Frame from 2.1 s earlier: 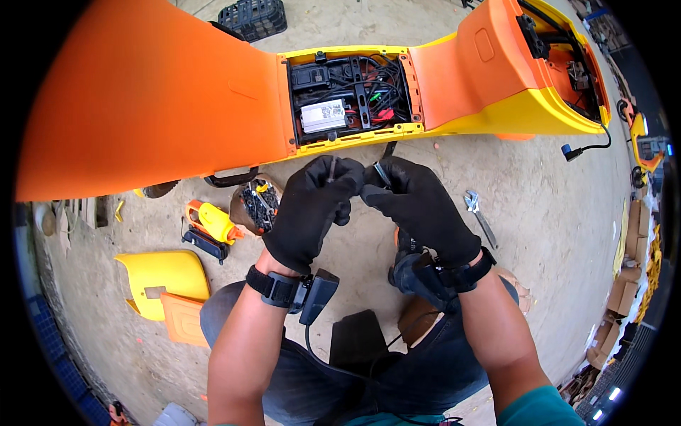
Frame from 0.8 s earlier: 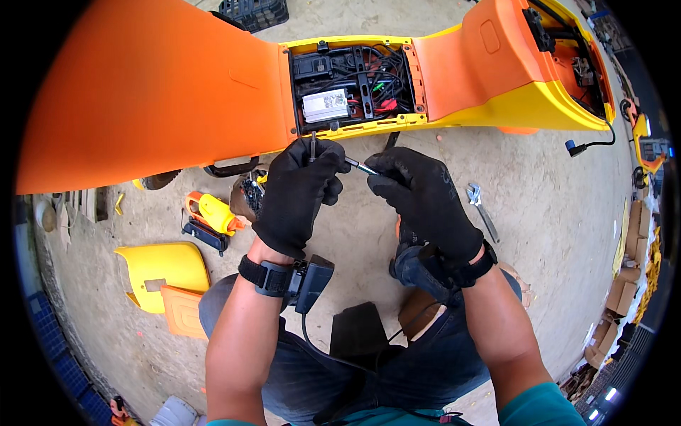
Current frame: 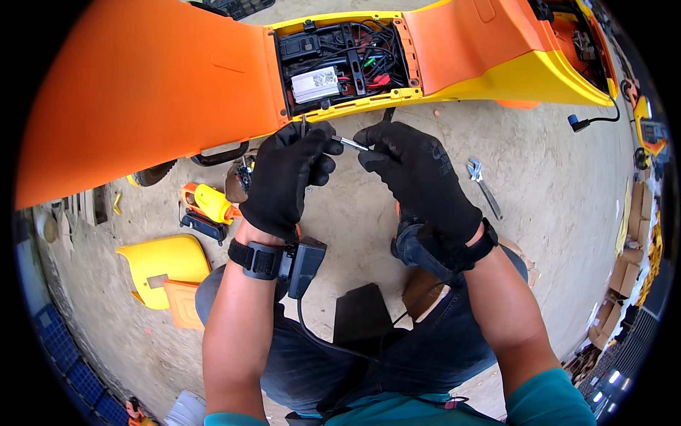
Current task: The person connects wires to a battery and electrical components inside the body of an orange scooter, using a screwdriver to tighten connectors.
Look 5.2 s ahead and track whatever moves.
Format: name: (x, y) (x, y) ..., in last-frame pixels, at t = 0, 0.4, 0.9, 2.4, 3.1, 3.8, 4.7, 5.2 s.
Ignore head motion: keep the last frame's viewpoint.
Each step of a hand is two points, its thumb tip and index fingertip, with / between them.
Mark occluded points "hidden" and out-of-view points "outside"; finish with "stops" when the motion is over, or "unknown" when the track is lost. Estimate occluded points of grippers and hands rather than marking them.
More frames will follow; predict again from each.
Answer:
slim metal ratchet driver: (353, 144) (356, 138) (375, 107) (368, 85) (370, 74) (368, 76) (370, 78) (376, 76)
socket with screwdriver bit: (303, 127) (311, 117) hidden (259, 31) stops
left hand: (320, 141)/(329, 127) (320, 121)/(338, 125) (325, 145)/(331, 120) (259, 32)/(252, 28) (255, 31)/(256, 24) (258, 30)/(260, 25) (260, 33)/(261, 28) (262, 30)/(256, 25)
right hand: (371, 157)/(369, 144) (367, 153)/(368, 143) (385, 124)/(379, 118) (383, 97)/(384, 93) (389, 86)/(388, 80) stops

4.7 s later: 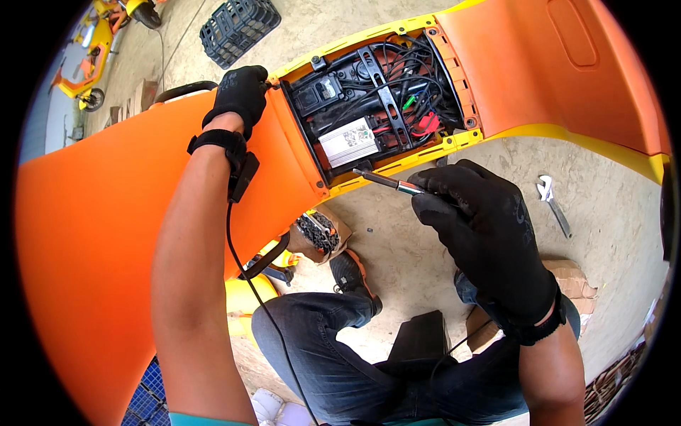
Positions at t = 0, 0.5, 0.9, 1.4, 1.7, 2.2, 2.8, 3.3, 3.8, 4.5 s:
slim metal ratchet driver: (402, 186) (413, 167) (340, 68) (289, 46) (271, 49) (263, 51) (255, 64) (271, 61) (270, 88) (272, 106)
left hand: (264, 87)/(265, 78) (265, 82)/(258, 75) (267, 83)/(259, 78) (273, 83)/(265, 80) (273, 82)/(268, 82) (276, 75)/(276, 85) (274, 80)/(271, 89) (270, 82)/(268, 84) (262, 72)/(266, 84) (261, 76)/(262, 87)
right hand: (428, 205)/(425, 186) (431, 190)/(431, 175) (359, 73)/(355, 59) (302, 39)/(296, 36) (278, 35)/(275, 36) (268, 35)/(265, 39) (245, 56)/(248, 52) (286, 49)/(283, 50) (293, 106)/(293, 101) (274, 132)/(274, 125)

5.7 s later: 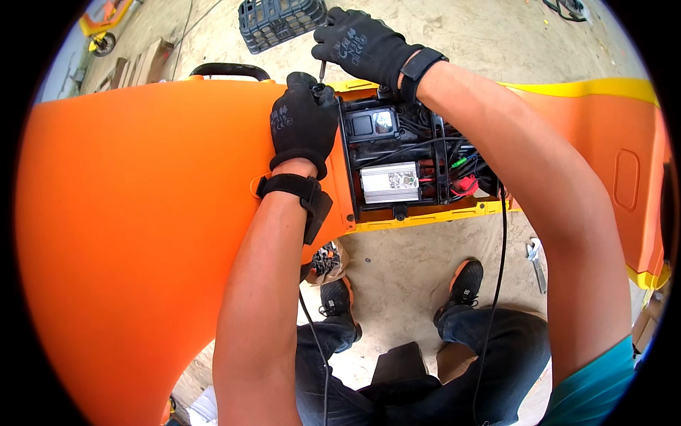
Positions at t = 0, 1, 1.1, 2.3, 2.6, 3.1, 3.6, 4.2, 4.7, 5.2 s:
slim metal ratchet driver: (323, 64) (311, 73) (315, 74) (354, 174) (370, 217) (413, 340) (434, 407) (421, 402) (408, 389) hidden
socket with screwdriver bit: (319, 91) (310, 91) (313, 90) (346, 212) (361, 267) (366, 393) outside outside outside outside
left hand: (329, 92)/(313, 90) (320, 92)/(306, 98) (323, 90)/(312, 91) (356, 135)/(339, 121) (378, 253)/(373, 229) (399, 371)/(400, 362) (367, 399)/(375, 374) (355, 399)/(361, 392) (387, 382)/(378, 378) (402, 388)/(398, 372)
right hand: (333, 50)/(323, 48) (315, 57)/(316, 56) (326, 63)/(325, 59) (358, 131)/(357, 118) (403, 245)/(404, 234) (442, 364)/(434, 352) (428, 398)/(416, 384) (405, 400)/(391, 387) (386, 379)/(378, 371) (410, 334)/(407, 331)

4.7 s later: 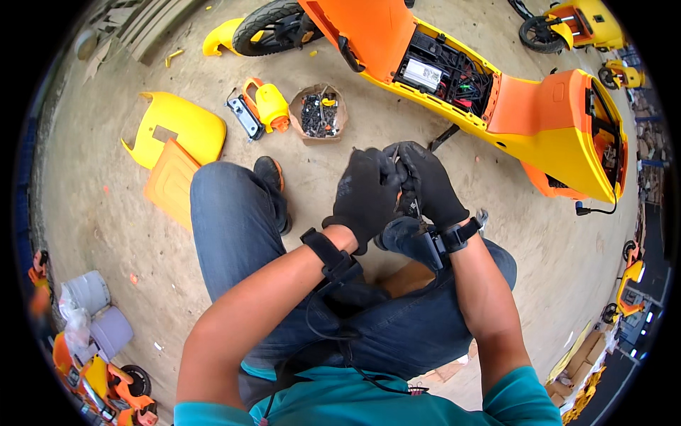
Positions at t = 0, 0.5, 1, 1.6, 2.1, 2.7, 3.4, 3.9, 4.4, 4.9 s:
slim metal ratchet driver: (411, 192) hidden hidden hidden hidden hidden hidden (369, 133) (391, 159) hidden
socket with screwdriver bit: (394, 160) (372, 144) (323, 112) (296, 79) (296, 79) (296, 79) (296, 79) hidden hidden hidden
left hand: (393, 173)/(384, 167) (398, 200)/(393, 188) (379, 175)/(376, 169) (343, 155)/(339, 148) (323, 124)/(318, 117) (311, 109)/(308, 101) (310, 104)/(308, 95) (327, 101)/(325, 90) (370, 110)/(370, 109) (373, 99)/(377, 91)
right hand: (404, 152)/(388, 158) (412, 156)/(405, 160) (354, 112)/(349, 116) (348, 106)/(342, 112) (408, 112)/(410, 112) (405, 106)/(408, 108) (396, 110)/(398, 112) (340, 91)/(340, 103) (390, 109)/(378, 117) (409, 99)/(391, 100)

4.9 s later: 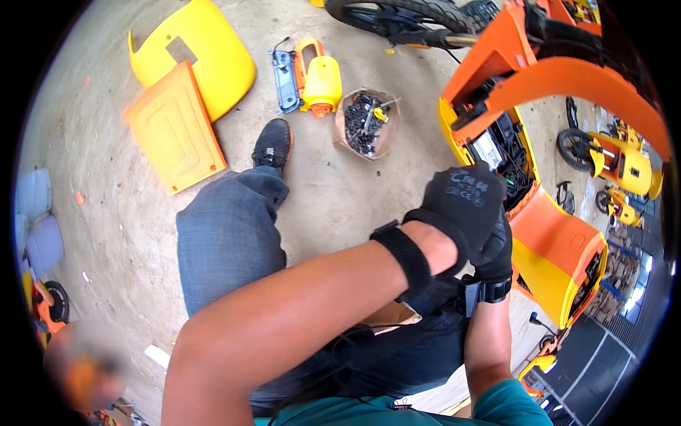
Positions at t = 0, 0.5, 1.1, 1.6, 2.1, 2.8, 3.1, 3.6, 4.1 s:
slim metal ratchet driver: hidden hidden (455, 232) (469, 216) (466, 187) (462, 189) (461, 198) (472, 187) (470, 218)
left hand: (482, 205)/(485, 196) (492, 202)/(493, 190) (475, 172)/(473, 167) (462, 170)/(469, 167) (461, 177)/(465, 169) (452, 181)/(456, 176) (451, 184)/(451, 179) (470, 180)/(469, 181) (478, 166)/(480, 165)
right hand: (490, 203)/(473, 189) (498, 196)/(482, 173) (490, 183)/(464, 173) (477, 195)/(461, 175) (464, 207)/(462, 182) (462, 206)/(462, 184) (461, 211)/(465, 202) (471, 205)/(466, 191) (472, 200)/(460, 187)

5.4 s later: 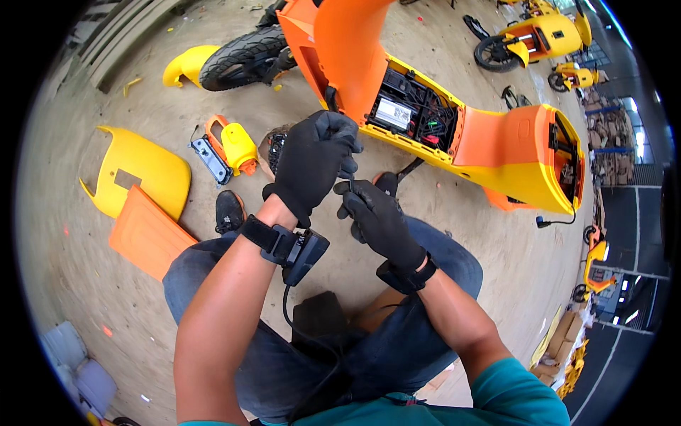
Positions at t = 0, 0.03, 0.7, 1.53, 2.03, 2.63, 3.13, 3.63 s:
slim metal ratchet driver: (351, 181) (350, 182) (345, 168) (342, 159) (337, 154) (333, 145) (334, 143) (341, 148)
left hand: (351, 132)/(355, 128) (351, 132)/(355, 128) (348, 148)/(347, 147) (340, 74)/(323, 74) (329, 78)/(323, 72) (324, 85)/(323, 78) (328, 95)/(331, 89) (326, 101)/(332, 98)
right hand: (349, 199)/(340, 193) (347, 199)/(339, 193) (331, 188)/(326, 184) (330, 180)/(328, 180) (328, 177)/(325, 178) (324, 167)/(321, 169) (324, 166)/(323, 168) (332, 171)/(329, 173)

